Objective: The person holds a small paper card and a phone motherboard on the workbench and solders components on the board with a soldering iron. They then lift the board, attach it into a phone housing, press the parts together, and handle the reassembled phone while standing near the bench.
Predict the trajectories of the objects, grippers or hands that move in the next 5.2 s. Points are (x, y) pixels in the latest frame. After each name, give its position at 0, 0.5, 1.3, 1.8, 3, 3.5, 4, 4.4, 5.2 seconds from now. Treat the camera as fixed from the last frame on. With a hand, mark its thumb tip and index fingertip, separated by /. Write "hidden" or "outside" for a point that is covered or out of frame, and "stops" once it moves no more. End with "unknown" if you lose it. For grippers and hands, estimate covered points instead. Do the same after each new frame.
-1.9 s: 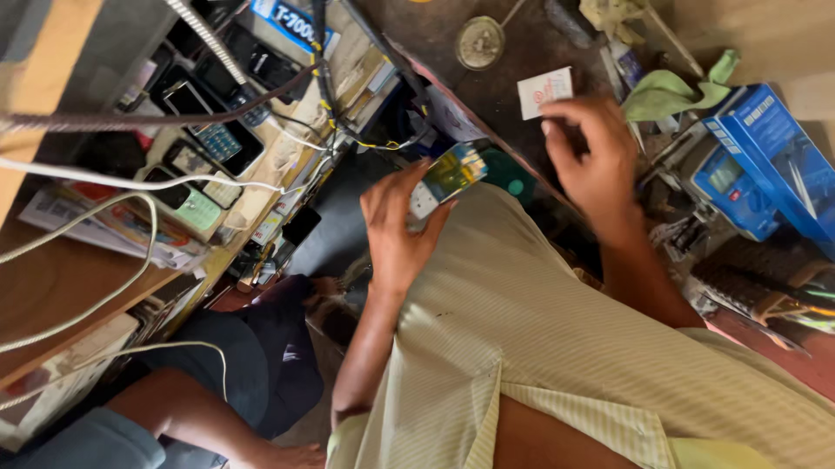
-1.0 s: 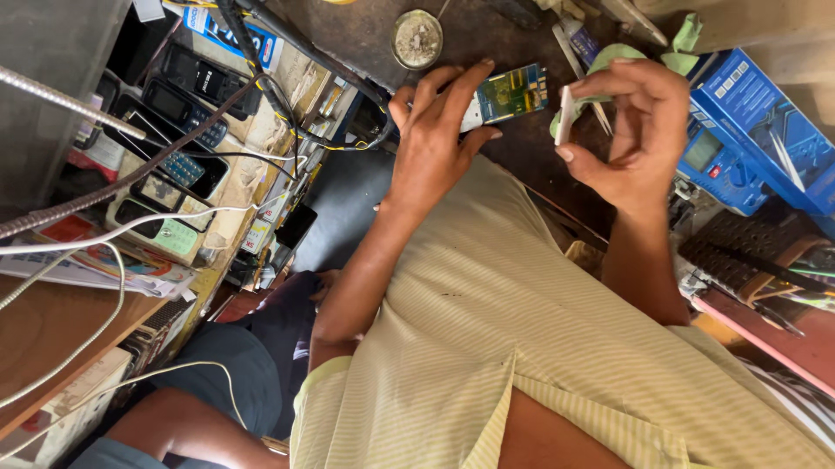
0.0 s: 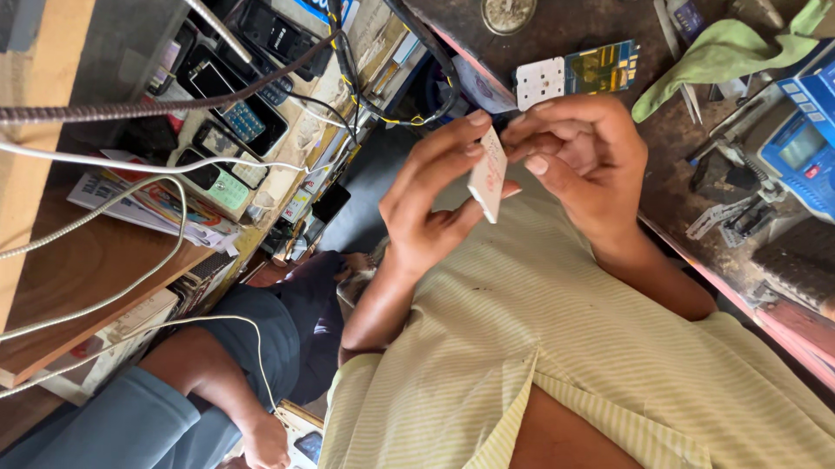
small white card-like panel with red stamp: (488, 173) (494, 182) (476, 180) (450, 176) (435, 174) (360, 219) (337, 240) (512, 164) (543, 107)
green and black soldering iron: hidden hidden hidden hidden hidden hidden (421, 195) (631, 193) (653, 140)
left hand: (506, 188)/(474, 153) (509, 195)/(480, 152) (505, 207)/(458, 151) (482, 208)/(430, 147) (449, 209)/(403, 164) (387, 236)/(344, 200) (375, 240)/(324, 213) (501, 202)/(496, 161) (556, 135)/(554, 82)
right hand: (534, 159)/(548, 113) (526, 156)/(537, 124) (530, 158)/(535, 131) (517, 209)/(541, 176) (493, 185)/(513, 158) unknown

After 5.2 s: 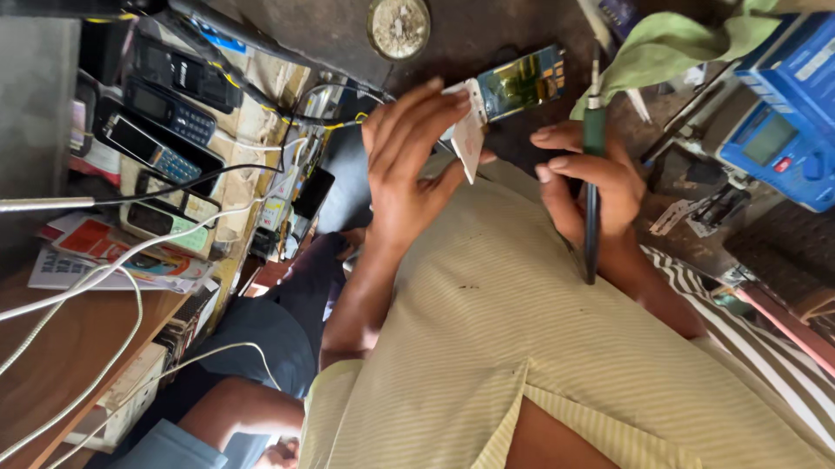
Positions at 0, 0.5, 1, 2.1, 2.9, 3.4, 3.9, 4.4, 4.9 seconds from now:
small white card-like panel with red stamp: (467, 133) (471, 127) (452, 117) (465, 122) stops
green and black soldering iron: (592, 156) (534, 155) (535, 151) (548, 144) (566, 140) (537, 151) (535, 150) (539, 149) (545, 149)
left hand: (489, 156)/(468, 111) (483, 142)/(464, 96) (477, 147)/(478, 126) (463, 154)/(481, 127) (458, 154)/(485, 118) (455, 154)/(480, 122) (458, 151)/(478, 118) stops
right hand: (536, 164)/(559, 158) (511, 168)/(509, 156) (509, 163)/(510, 152) (518, 159)/(520, 147) (533, 147)/(540, 141) (513, 167)/(512, 159) (508, 165)/(508, 156) (509, 166)/(513, 157) (512, 167)/(518, 158)

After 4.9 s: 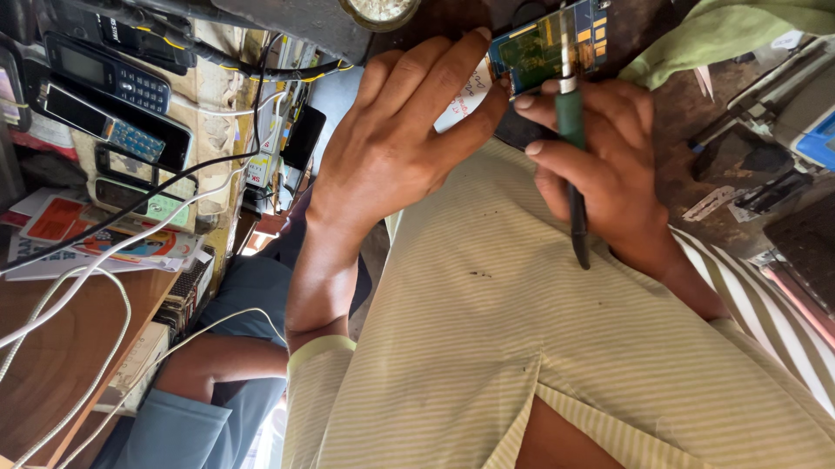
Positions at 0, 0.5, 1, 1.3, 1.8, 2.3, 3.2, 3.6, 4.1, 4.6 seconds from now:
green and black soldering iron: (571, 132) (579, 138) (576, 171) stops
right hand: (529, 150)/(537, 144) (539, 150)/(544, 143) (564, 185)/(581, 147) (557, 180)/(572, 144) (558, 178)/(572, 143) (556, 179)/(566, 149) (546, 179)/(552, 156) stops

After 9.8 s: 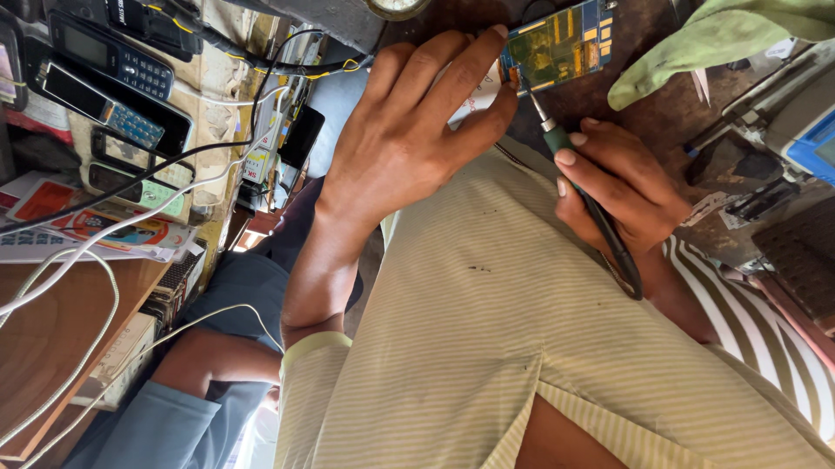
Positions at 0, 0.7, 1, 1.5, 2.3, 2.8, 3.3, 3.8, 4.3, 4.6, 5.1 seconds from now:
small white card-like panel with red stamp: (478, 94) (479, 94) (478, 93) (477, 94) (478, 95) (479, 96) (479, 94) (476, 94) (470, 78) stops
left hand: (469, 135)/(494, 97) (469, 132)/(494, 95) (470, 131)/(495, 94) (470, 127)/(495, 94) (471, 128)/(494, 95) (470, 127)/(495, 94) (470, 129)/(495, 93) (469, 122)/(493, 91) (484, 109)/(489, 81) stops

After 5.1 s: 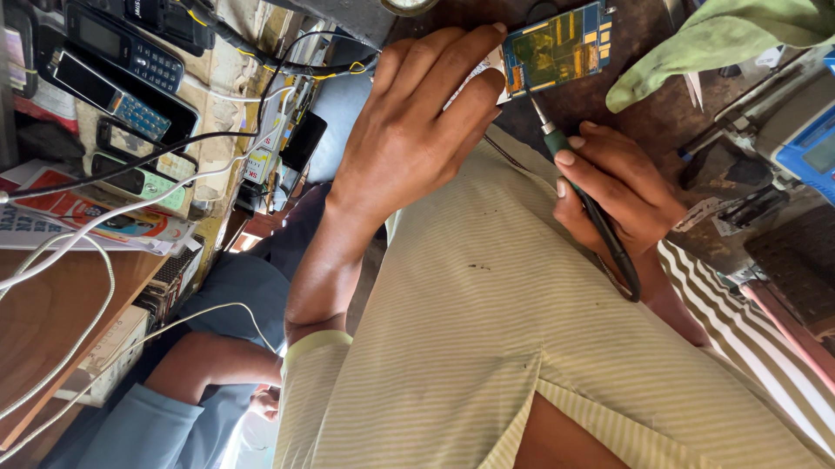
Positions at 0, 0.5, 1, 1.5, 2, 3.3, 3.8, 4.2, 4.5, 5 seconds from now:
left hand: (485, 107)/(490, 80) (477, 114)/(494, 86) (472, 127)/(500, 105) stops

